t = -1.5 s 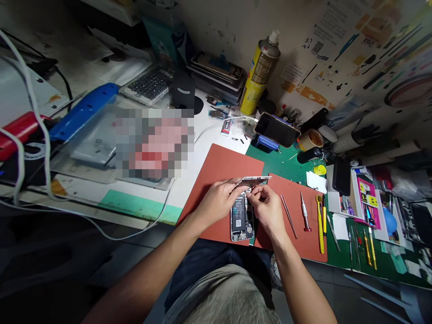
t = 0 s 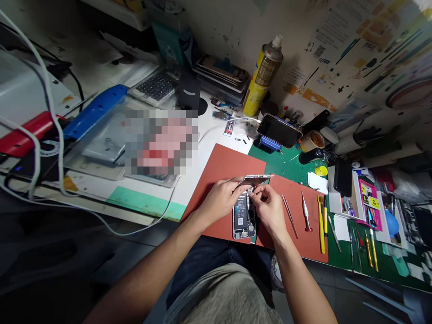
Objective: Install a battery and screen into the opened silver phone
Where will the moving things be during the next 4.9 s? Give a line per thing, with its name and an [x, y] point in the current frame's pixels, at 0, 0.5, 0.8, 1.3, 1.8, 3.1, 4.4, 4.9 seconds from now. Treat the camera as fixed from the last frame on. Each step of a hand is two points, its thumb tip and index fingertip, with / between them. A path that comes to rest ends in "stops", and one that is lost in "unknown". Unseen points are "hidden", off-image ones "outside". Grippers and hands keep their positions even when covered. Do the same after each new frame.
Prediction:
white-framed phone screen: [254, 179] [255, 179] [256, 179] [256, 179] [256, 179] [257, 180] [251, 212] [248, 216]
left hand: [248, 185]/[249, 191] [247, 185]/[248, 192] [247, 185]/[248, 191] [247, 185]/[247, 193] [247, 185]/[246, 193] [247, 186]/[250, 190] [236, 200]/[254, 198] [232, 202]/[252, 201]
right hand: [251, 191]/[254, 196] [255, 194]/[256, 198] [253, 213]/[258, 223] [252, 215]/[257, 225] [251, 215]/[257, 226] [249, 189]/[255, 200] [244, 233]/[263, 216] [242, 241]/[255, 229]

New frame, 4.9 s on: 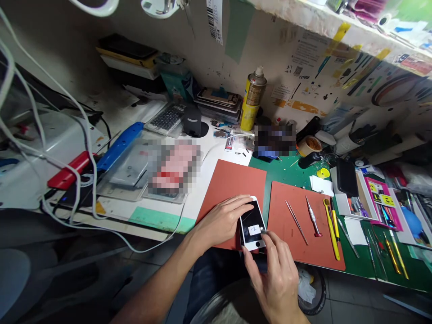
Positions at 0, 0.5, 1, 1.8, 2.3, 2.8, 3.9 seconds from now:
silver phone body with battery: [252, 227] [252, 227] [252, 227] [254, 227] [253, 241] [254, 247] [262, 257]
white-framed phone screen: [252, 223] [250, 222] [249, 221] [255, 225] [253, 240] [254, 246] [263, 256]
left hand: [237, 211]/[256, 209] [233, 211]/[255, 205] [232, 211]/[255, 204] [234, 204]/[244, 195] [232, 225]/[247, 207] [226, 228]/[243, 206] [234, 237]/[251, 217]
right hand: [248, 249]/[260, 236] [247, 248]/[256, 235] [245, 247]/[254, 233] [255, 247]/[261, 231] [252, 266]/[261, 248] [254, 276]/[264, 253] [270, 284]/[274, 258]

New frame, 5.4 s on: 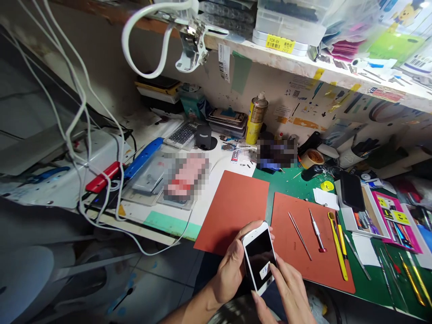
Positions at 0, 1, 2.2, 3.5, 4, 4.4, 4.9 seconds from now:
silver phone body with battery: [260, 258] [250, 251] [250, 249] [246, 247] [255, 251] [273, 257] [274, 262]
white-framed phone screen: [260, 257] [250, 250] [250, 249] [246, 247] [255, 250] [274, 257] [274, 263]
left hand: [235, 239]/[258, 226] [248, 234]/[240, 227] [253, 232]/[225, 202] [252, 233]/[226, 207] [270, 251]/[259, 221] [270, 266]/[277, 251] [267, 270]/[278, 251]
right hand: [263, 287]/[269, 265] [257, 273]/[265, 257] [277, 274]/[265, 265] [271, 273]/[264, 265] [278, 261]/[278, 247] [298, 245]/[294, 243] [290, 254]/[287, 253]

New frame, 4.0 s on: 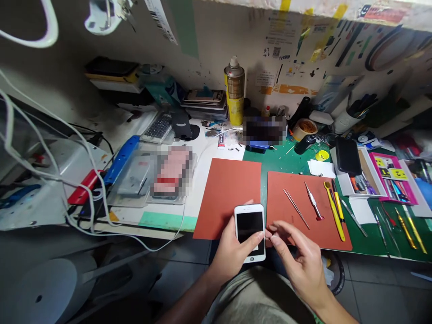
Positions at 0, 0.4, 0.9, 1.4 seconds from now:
silver phone body with battery: [250, 233] [268, 235] [269, 240] [270, 238]
white-framed phone screen: [250, 232] [270, 235] [269, 240] [270, 239]
left hand: [264, 230]/[253, 204] [264, 245]/[272, 228] stops
right hand: [273, 239]/[271, 225] [292, 220]/[288, 219] [284, 230]/[280, 230] [285, 229]/[281, 231]

